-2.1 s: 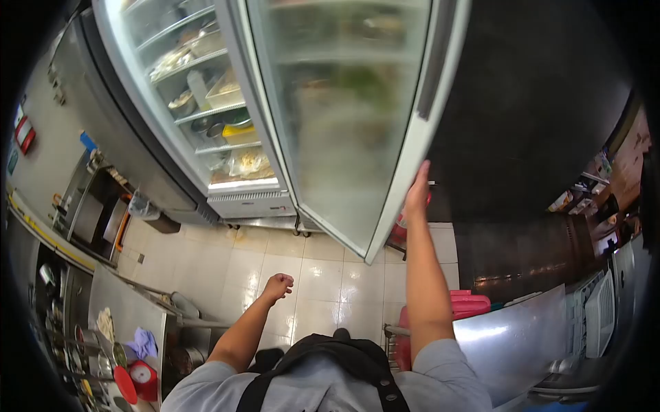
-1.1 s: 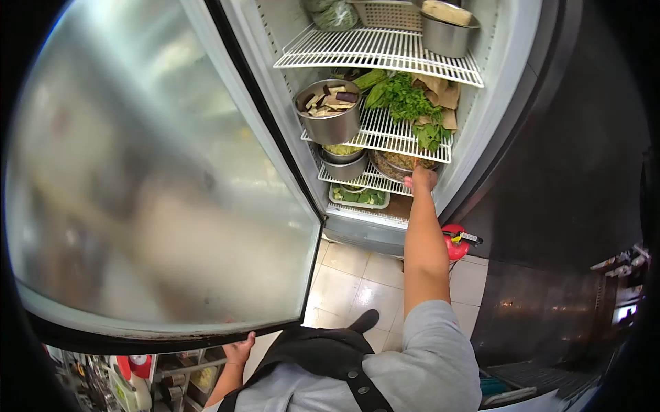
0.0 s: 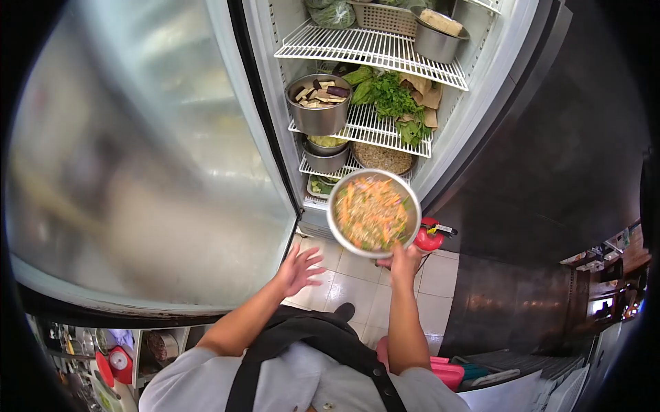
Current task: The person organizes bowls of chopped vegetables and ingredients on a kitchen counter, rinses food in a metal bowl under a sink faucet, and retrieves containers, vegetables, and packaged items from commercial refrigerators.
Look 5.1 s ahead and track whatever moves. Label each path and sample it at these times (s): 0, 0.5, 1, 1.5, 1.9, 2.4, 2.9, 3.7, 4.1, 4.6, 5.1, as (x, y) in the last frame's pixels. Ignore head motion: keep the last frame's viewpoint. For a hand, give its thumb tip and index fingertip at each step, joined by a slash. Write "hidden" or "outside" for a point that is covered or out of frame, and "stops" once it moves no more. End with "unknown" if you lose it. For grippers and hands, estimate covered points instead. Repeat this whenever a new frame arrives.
steel bowl of shredded carrot mix: (373, 213) (326, 282) (391, 381) outside outside hidden hidden hidden hidden hidden hidden
brown paper bundle of greens: (423, 90) (423, 90) (423, 90) (423, 90) (423, 90) (422, 94) (421, 106) (419, 126) (393, 128) (382, 152) (378, 154)
small bok choy: hidden hidden hidden hidden hidden hidden hidden hidden (426, 136) (433, 159) (440, 153)
left hand: (298, 244)/(321, 252) (303, 262)/(324, 267) (312, 316)/(315, 301) (297, 312)/(295, 304) (285, 292)/(289, 277) (271, 276)/(268, 263) (268, 265)/(267, 258) (371, 168)/(369, 164) (367, 127)/(396, 135) (361, 136)/(382, 138) (353, 136)/(376, 137)
right hand: (395, 245)/(393, 238) (364, 311)/(364, 303) (387, 396)/(394, 392) outside (423, 367)/(427, 365) (412, 86)/(431, 83) (407, 65)/(416, 58) (411, 131)/(438, 120) (376, 161)/(392, 139) (435, 166)/(432, 166) (444, 161)/(445, 156)

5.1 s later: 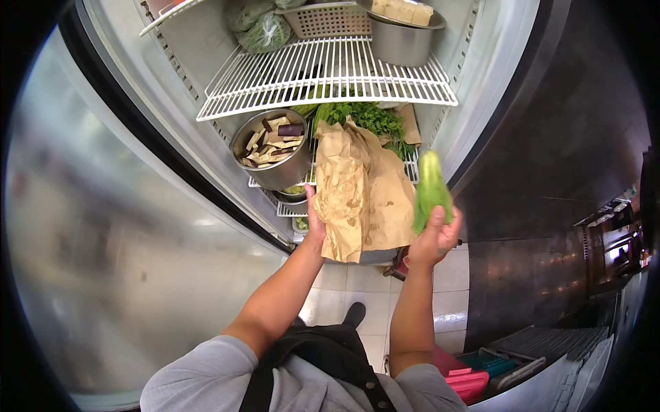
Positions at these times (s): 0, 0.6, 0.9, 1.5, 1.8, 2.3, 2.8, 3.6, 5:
brown paper bundle of greens: (356, 188) (359, 194) (353, 197) (354, 204) (354, 203) (354, 209) (349, 241) (301, 277) (324, 231)
small bok choy: (431, 193) (374, 193) (375, 195) (371, 203) (367, 200) (369, 214) hidden hidden hidden
newspaper-wrapped bunch of herbs: (371, 117) (371, 117) (371, 117) (371, 117) (371, 117) (371, 117) (371, 117) (376, 122) (439, 264)
left hand: (318, 186)/(347, 178) (335, 196)/(359, 192) (316, 191)/(356, 184) (333, 206)/(350, 193) (306, 197)/(347, 184) (312, 199)/(347, 190) (343, 241)/(346, 237) (304, 281)/(303, 272) (319, 225)/(335, 226)
right hand: (437, 208)/(439, 196) (371, 206)/(376, 190) (378, 206)/(380, 190) (381, 215)/(384, 197) (375, 228)/(370, 205) (423, 227)/(416, 217) (329, 271)/(345, 264) (322, 98)/(325, 89) (450, 278)/(456, 263)

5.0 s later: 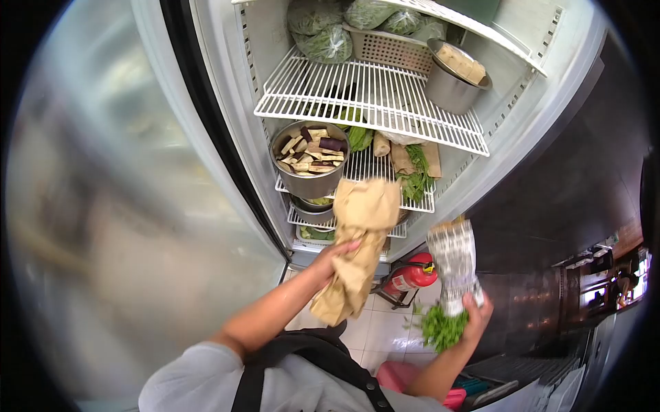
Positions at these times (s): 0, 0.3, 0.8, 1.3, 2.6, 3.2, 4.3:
brown paper bundle of greens: (357, 247) (416, 163) (430, 153) (439, 149) stops
newspaper-wrapped bunch of herbs: (452, 286) (460, 329) (447, 340) (433, 332) outside stops
shallow steel bowl of tofu: (459, 64) (459, 64) (459, 64) (459, 64) (459, 64) (459, 64) (469, 77)
cylindrical steel container of white liquid: (451, 91) (451, 91) (451, 91) (451, 91) (451, 91) (451, 91) (441, 100)
left hand: (358, 242)/(367, 244) (406, 127)/(408, 132) (429, 107)/(420, 105) (428, 186)/(412, 160) (365, 294)/(365, 291) (303, 272)/(304, 271) (479, 135)/(408, 61)
right hand: (466, 298)/(470, 286) (469, 346)/(475, 336) (450, 369)/(456, 369) (443, 347)/(445, 341) outside (471, 122)/(491, 103) (496, 100)/(494, 96)

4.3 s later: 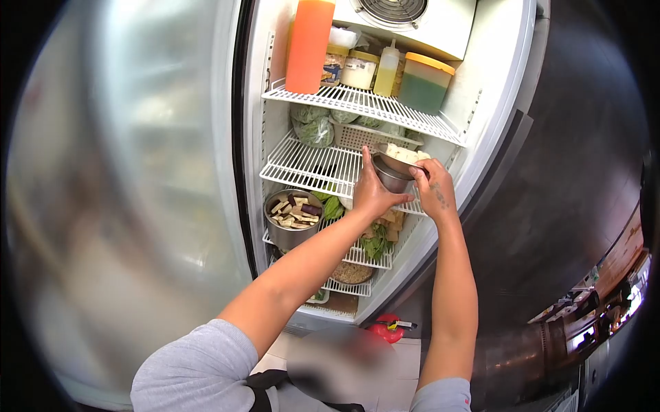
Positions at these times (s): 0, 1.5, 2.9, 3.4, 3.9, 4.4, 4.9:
white-framed fogged glass fridge door: (129, 206) (129, 206) (129, 206) (129, 206) (129, 206) (129, 206) (137, 228)
cylindrical steel container of white liquid: (392, 177) outside hidden hidden hidden hidden hidden
left hand: (410, 198)/(361, 149) outside unknown

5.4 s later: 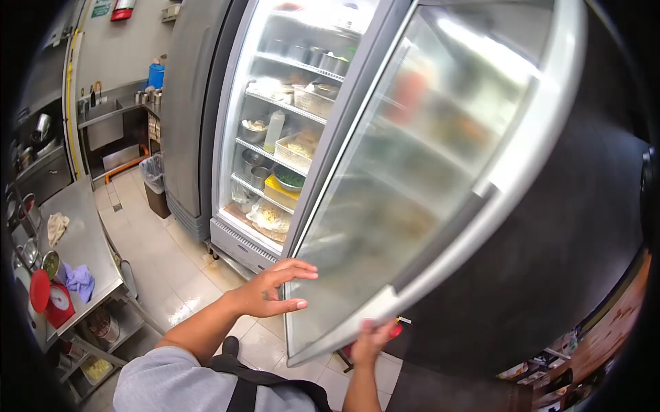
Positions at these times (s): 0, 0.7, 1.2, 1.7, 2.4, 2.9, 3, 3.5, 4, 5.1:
white-framed fogged glass fridge door: (423, 180) (368, 182) (312, 112) (312, 112) (312, 112) (312, 112) (312, 112) (312, 112) hidden hidden
gray-framed glass fridge door: (289, 129) (289, 129) (289, 129) (289, 129) (289, 129) (276, 111) (272, 112) (265, 117) (295, 114) (301, 176)
left hand: (303, 305)/(314, 275) (200, 188)/(202, 187) (224, 107)/(218, 104) (229, 100)/(226, 98) (229, 101)/(225, 101) (227, 98)/(227, 97) (225, 99)/(227, 98) (201, 111)/(203, 105) (165, 121)/(185, 115) (193, 150)/(209, 149)
right hand: (368, 321)/(388, 310) (439, 268)/(447, 277) (287, 220)/(295, 229) (265, 243)/(270, 258) (220, 207)/(217, 217) (217, 195)/(217, 201) (219, 195)/(219, 201) (212, 206)/(210, 208) (187, 223)/(197, 227) (204, 140)/(214, 153)

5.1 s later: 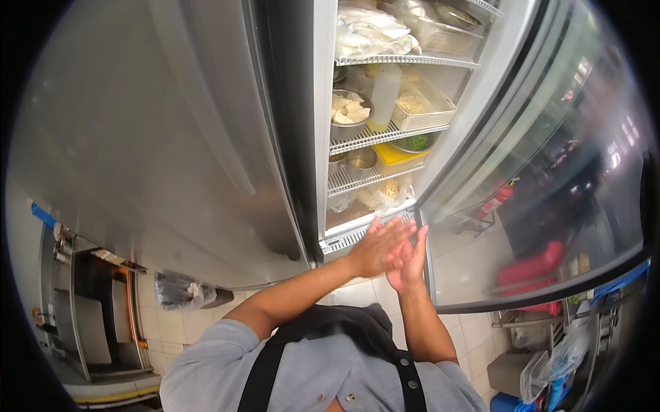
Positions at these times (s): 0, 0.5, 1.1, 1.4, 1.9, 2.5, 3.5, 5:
steel bowl of sliced green beans: (412, 142) (412, 142) (411, 146) (415, 153) (459, 156) (421, 89) stops
left hand: (404, 259)/(408, 226) (395, 172)/(398, 169) (388, 205)/(384, 209) (374, 194)/(371, 198) (392, 182)/(391, 186) (396, 160)/(394, 162) (390, 160)/(387, 161) (403, 152)/(401, 148)
right hand: (420, 230)/(399, 217) (391, 254)/(396, 252) (413, 148)/(409, 154) (428, 161)/(423, 165) (490, 168)/(484, 164) (442, 99)/(434, 106) (424, 146)/(424, 147) (402, 143)/(403, 139)

